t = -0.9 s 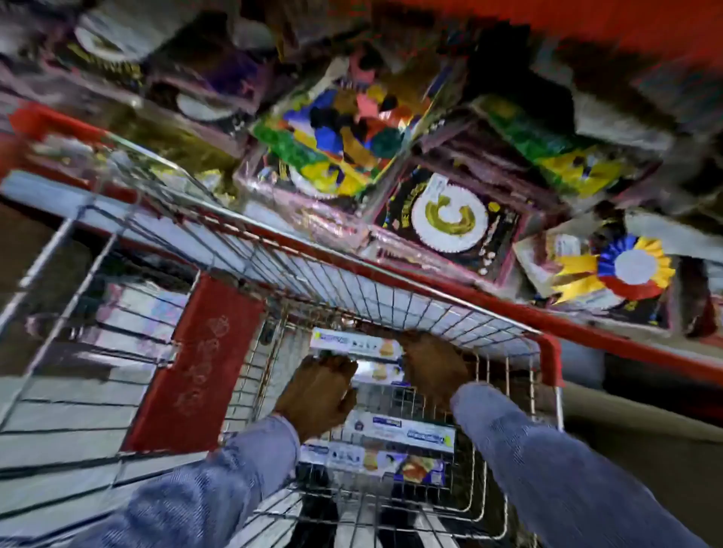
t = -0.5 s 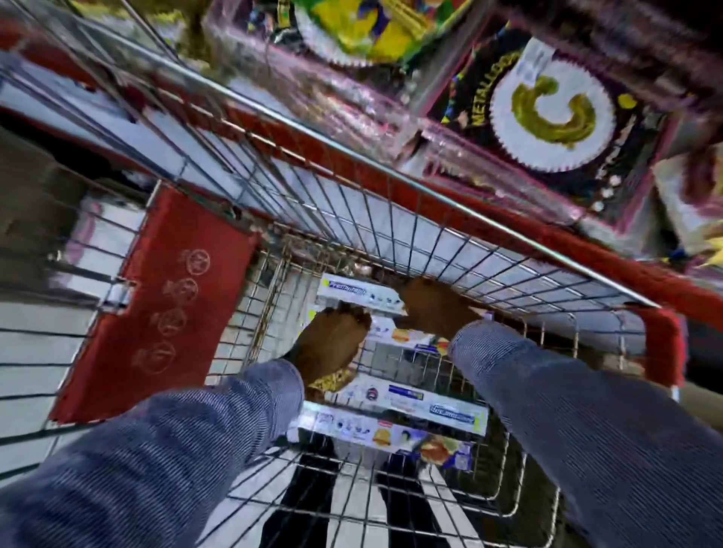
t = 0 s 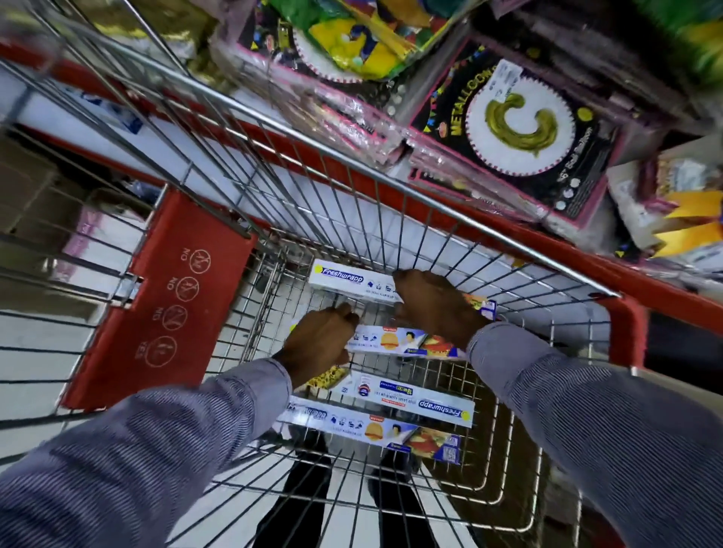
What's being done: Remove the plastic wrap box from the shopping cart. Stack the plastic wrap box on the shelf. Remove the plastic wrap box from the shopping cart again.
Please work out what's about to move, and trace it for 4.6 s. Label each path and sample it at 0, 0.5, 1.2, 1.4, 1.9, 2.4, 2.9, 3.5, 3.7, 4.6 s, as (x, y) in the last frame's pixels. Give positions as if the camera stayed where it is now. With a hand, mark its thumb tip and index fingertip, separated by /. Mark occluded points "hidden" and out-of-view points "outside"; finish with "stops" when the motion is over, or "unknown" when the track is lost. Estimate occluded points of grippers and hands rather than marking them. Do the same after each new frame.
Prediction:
white and blue plastic wrap box: (398, 290) outside hidden hidden hidden hidden hidden hidden hidden hidden
white and blue plastic wrap box: (382, 339) (504, 309) hidden hidden hidden hidden hidden hidden hidden hidden
white plastic wrap box with yellow food picture: (387, 392) (387, 392) (387, 392) (387, 392) (387, 392) (387, 392) (387, 392) (387, 392) (387, 392) (383, 335)
left hand: (342, 354)/(349, 322) (389, 405)/(401, 139) unknown
right hand: (396, 305)/(399, 280) outside unknown

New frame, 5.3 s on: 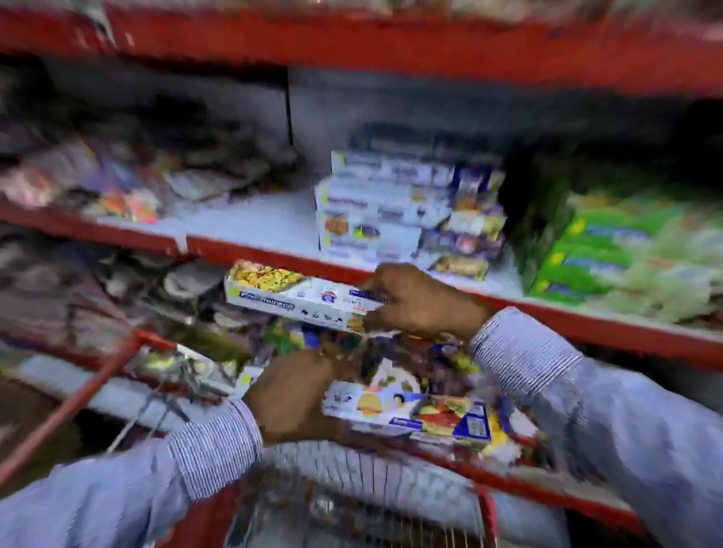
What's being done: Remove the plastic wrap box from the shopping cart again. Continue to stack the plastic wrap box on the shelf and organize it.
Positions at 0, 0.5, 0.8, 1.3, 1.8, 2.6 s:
white plastic wrap box with yellow food picture: (333, 302) (408, 137) (411, 144) (419, 140) hidden hidden
white and blue plastic wrap box: (364, 404) (403, 213) (402, 197) (408, 151) (425, 146) (426, 145)
left hand: (352, 432)/(358, 383) (380, 254)/(395, 214) (388, 241)/(401, 205) (398, 203)/(410, 169) (405, 178)/(410, 155) (402, 181)/(404, 136)
right hand: (359, 323)/(363, 305) (424, 164)/(422, 146) (426, 166)/(427, 146) (439, 145)/(428, 138) (449, 171)/(450, 157) (453, 178)/(465, 137)

